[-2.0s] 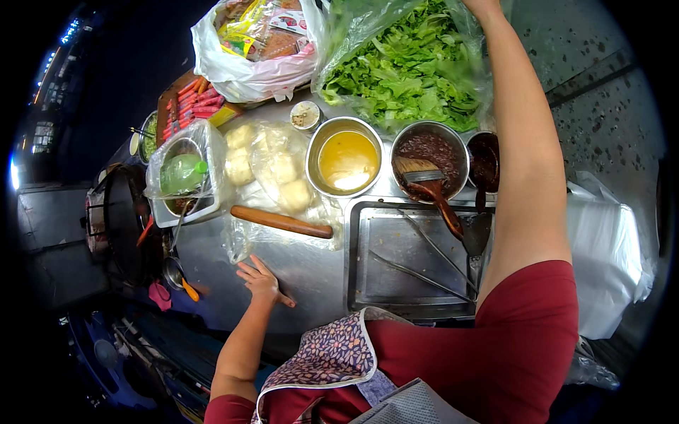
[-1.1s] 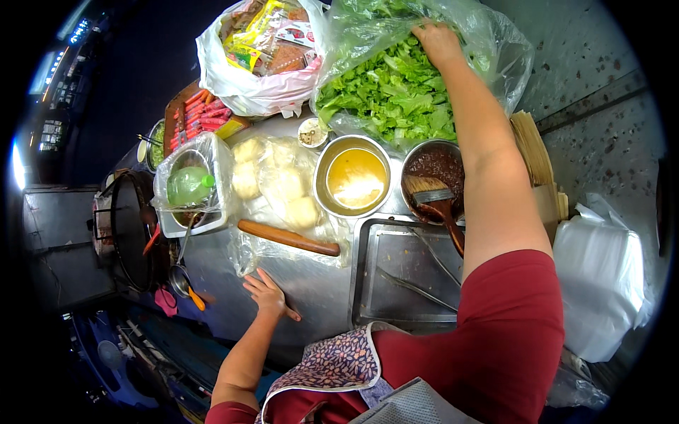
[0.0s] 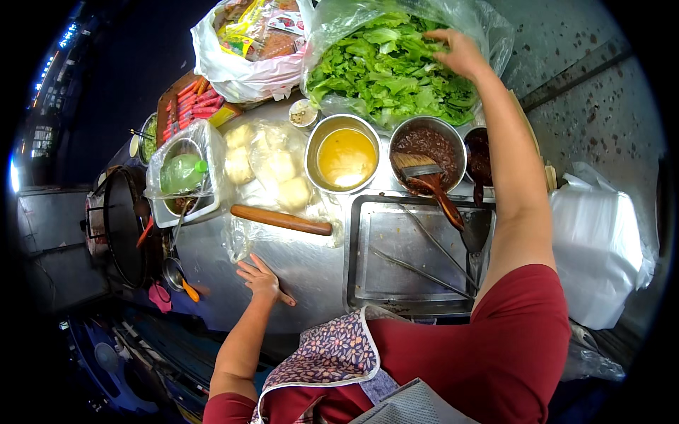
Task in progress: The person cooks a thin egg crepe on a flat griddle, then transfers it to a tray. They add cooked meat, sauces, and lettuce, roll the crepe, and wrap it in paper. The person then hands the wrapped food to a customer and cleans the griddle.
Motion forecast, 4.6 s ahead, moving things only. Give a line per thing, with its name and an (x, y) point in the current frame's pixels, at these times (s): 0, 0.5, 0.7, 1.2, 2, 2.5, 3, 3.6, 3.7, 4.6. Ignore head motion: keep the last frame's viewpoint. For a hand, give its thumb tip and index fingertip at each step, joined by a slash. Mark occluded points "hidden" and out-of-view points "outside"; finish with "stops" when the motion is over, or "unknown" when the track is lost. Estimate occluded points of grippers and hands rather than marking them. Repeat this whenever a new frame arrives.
green lettuce leaves: (390, 70) (384, 68) (386, 68) (388, 67) (382, 66) (384, 70) (384, 70) (378, 68) (392, 73) (322, 117)
left hand: (293, 304)/(249, 256) (293, 304)/(248, 256) (292, 304)/(248, 254) (292, 302)/(248, 254) (292, 303)/(247, 256) (291, 303)/(246, 256) (292, 303)/(248, 256) (299, 300)/(253, 255) (299, 298)/(255, 251) (297, 295)/(274, 266)
right hand: (433, 53)/(427, 34) (436, 71)/(428, 60) (440, 65)/(436, 57) (432, 85)/(435, 88) (417, 84)/(414, 83) (422, 73)/(424, 57) (409, 47)/(421, 41) (386, 57)/(399, 44) (413, 54)/(425, 38) (219, 278)/(216, 275)

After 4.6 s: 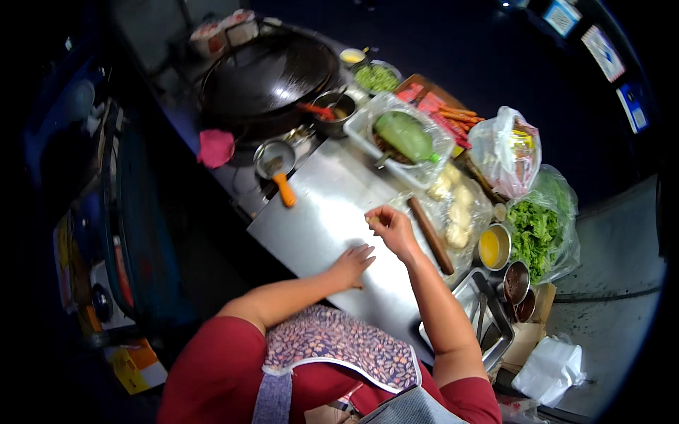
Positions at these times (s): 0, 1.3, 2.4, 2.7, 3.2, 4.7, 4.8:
left hand: (360, 289)/(374, 254) (349, 255)/(362, 218) (335, 275)/(351, 213) stops
right hand: (368, 222)/(367, 216) (419, 253)/(420, 239) (508, 224)/(517, 206) (520, 214)/(526, 206) (535, 222)/(533, 217) (544, 213)/(552, 205) (564, 219)/(572, 208)

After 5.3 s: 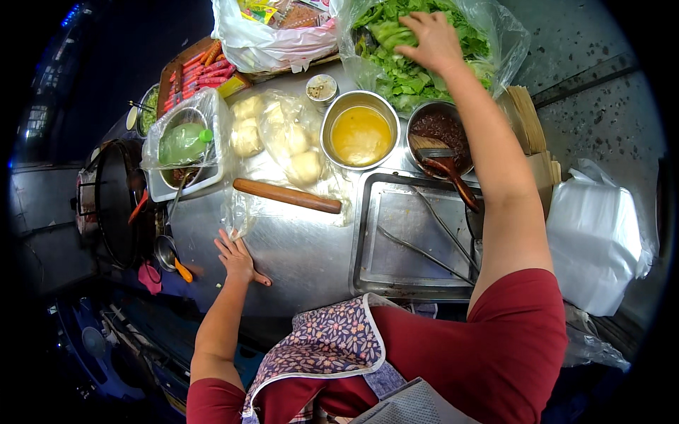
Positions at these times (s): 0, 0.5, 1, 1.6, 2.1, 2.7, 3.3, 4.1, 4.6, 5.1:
green lettuce leaves: (419, 48) (414, 48) (413, 51) (414, 53) (425, 50) (427, 52) (429, 52) (424, 55) (406, 72) (406, 72)
left hand: (269, 287)/(230, 232) (268, 286)/(230, 232) (267, 286)/(230, 231) (269, 286)/(232, 232) (270, 286)/(232, 231) (269, 286)/(231, 232) (267, 285)/(230, 230) (268, 284)/(233, 230) (270, 280)/(235, 227) (279, 269)/(242, 219)
right hand: (412, 42)/(405, 20) (451, 13)/outside (427, 42)/(408, 23) (413, 38)/(410, 16) (394, 47)/(389, 36) (392, 64)/(390, 57) (380, 73)/(379, 69) (383, 76)/(383, 74) (428, 32)/(398, 47) (330, 192)/(306, 204)

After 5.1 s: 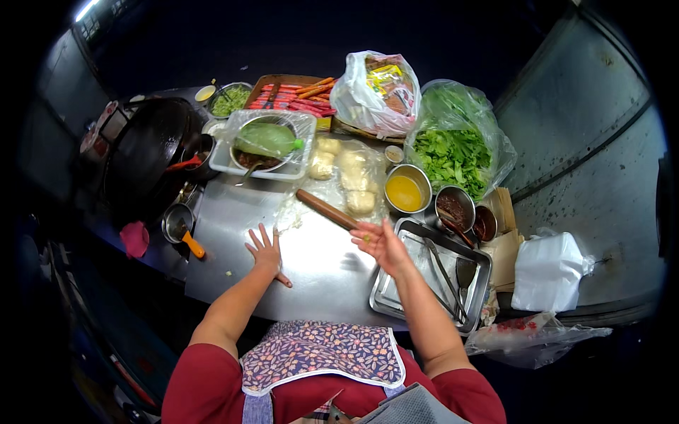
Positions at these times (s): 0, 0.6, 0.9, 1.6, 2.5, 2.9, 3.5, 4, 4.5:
wooden rolling pin: (330, 212) (330, 212) (330, 212) (330, 212) (321, 243) (317, 255) (331, 229) stops
pale dough ball: (361, 201) (361, 201) (361, 201) (361, 201) (361, 201) (361, 201) (351, 203) (347, 211) (327, 196)
left hand: (289, 286)/(272, 230) (240, 252)/(254, 256) (192, 258)/(204, 258) (197, 250)/(199, 244) (285, 222)/(296, 236) (300, 176)/(311, 178) (339, 198)/(339, 195) (338, 223)/(333, 212) (315, 190)/(311, 187)
right hand: (385, 218)/(358, 225) (245, 267)/(243, 255) (280, 278)/(280, 270) (289, 295)/(290, 287) (329, 275)/(336, 266) (336, 280)/(339, 265) (355, 197)/(365, 192) (344, 221)/(357, 198) (329, 190)/(342, 179)

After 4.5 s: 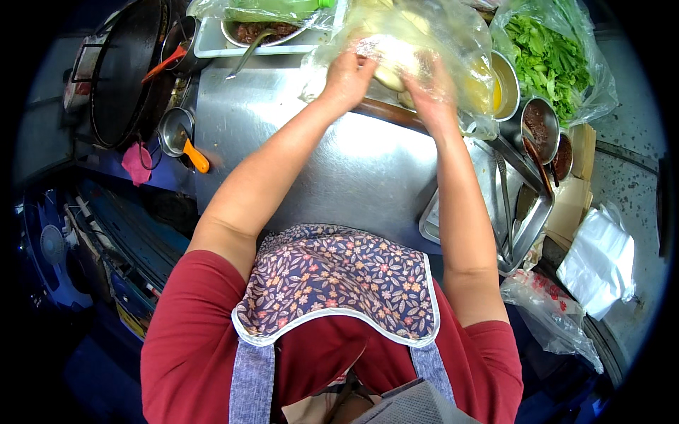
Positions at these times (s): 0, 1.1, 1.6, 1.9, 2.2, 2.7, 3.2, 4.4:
wooden rolling pin: (390, 113) (390, 113) (376, 147) (366, 183) (375, 102) (399, 85) stops
clear plastic sheet: (403, 64) (388, 49) (403, 57) stops
pale dough ball: (395, 74) (413, 83) stops
left hand: (376, 64)/(369, 57) (321, 84)/(339, 50) (292, 121)/(308, 106) (292, 147)/(301, 125) (304, 174)/(304, 145) (263, 227)/(262, 220) (273, 232)/(272, 230) (276, 236)/(274, 239)
right hand: (402, 71)/(419, 55) (399, 108)/(403, 77) (368, 162)/(371, 139) (353, 192)/(342, 170) (357, 106)/(348, 85) (366, 204)/(362, 195) (377, 210)/(372, 201) (386, 249)/(383, 234)

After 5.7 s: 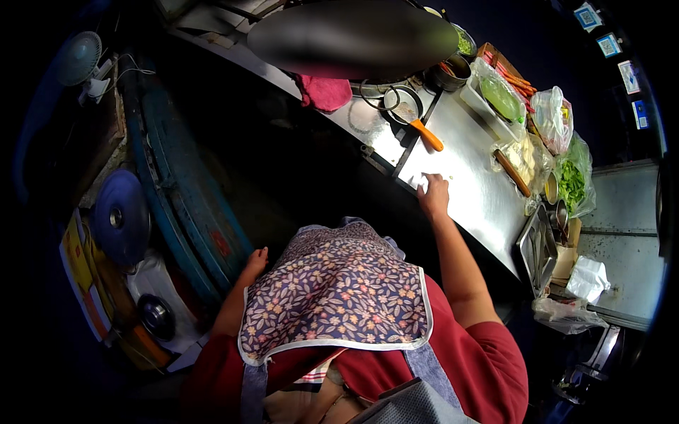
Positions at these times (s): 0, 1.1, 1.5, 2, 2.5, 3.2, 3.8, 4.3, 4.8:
orange-handled metal scraper: (418, 126) (399, 62) (349, 32) (323, 3) (333, 29) (433, 162) (441, 150) stops
pink cloth: (326, 92) (326, 92) (326, 92) (326, 92) (326, 92) (350, 125) (342, 129) (379, 103) (301, 113)
left hand: (267, 245)/(267, 254) (251, 160)/(250, 168) (229, 178)/(228, 191) (215, 165)/(218, 176) (237, 144)/(237, 149) (346, 157)/(364, 132) (333, 154)/(349, 145) (357, 104)/(356, 100) (300, 114)/(309, 117)
right hand: (420, 186)/(424, 173) (416, 76)/(411, 67) (366, 43)/(359, 38) (338, 7)/(335, 4) (350, 41)/(351, 34) (444, 183)/(446, 169) (403, 133)/(401, 116) (362, 122)/(368, 96) (298, 130)/(302, 107)

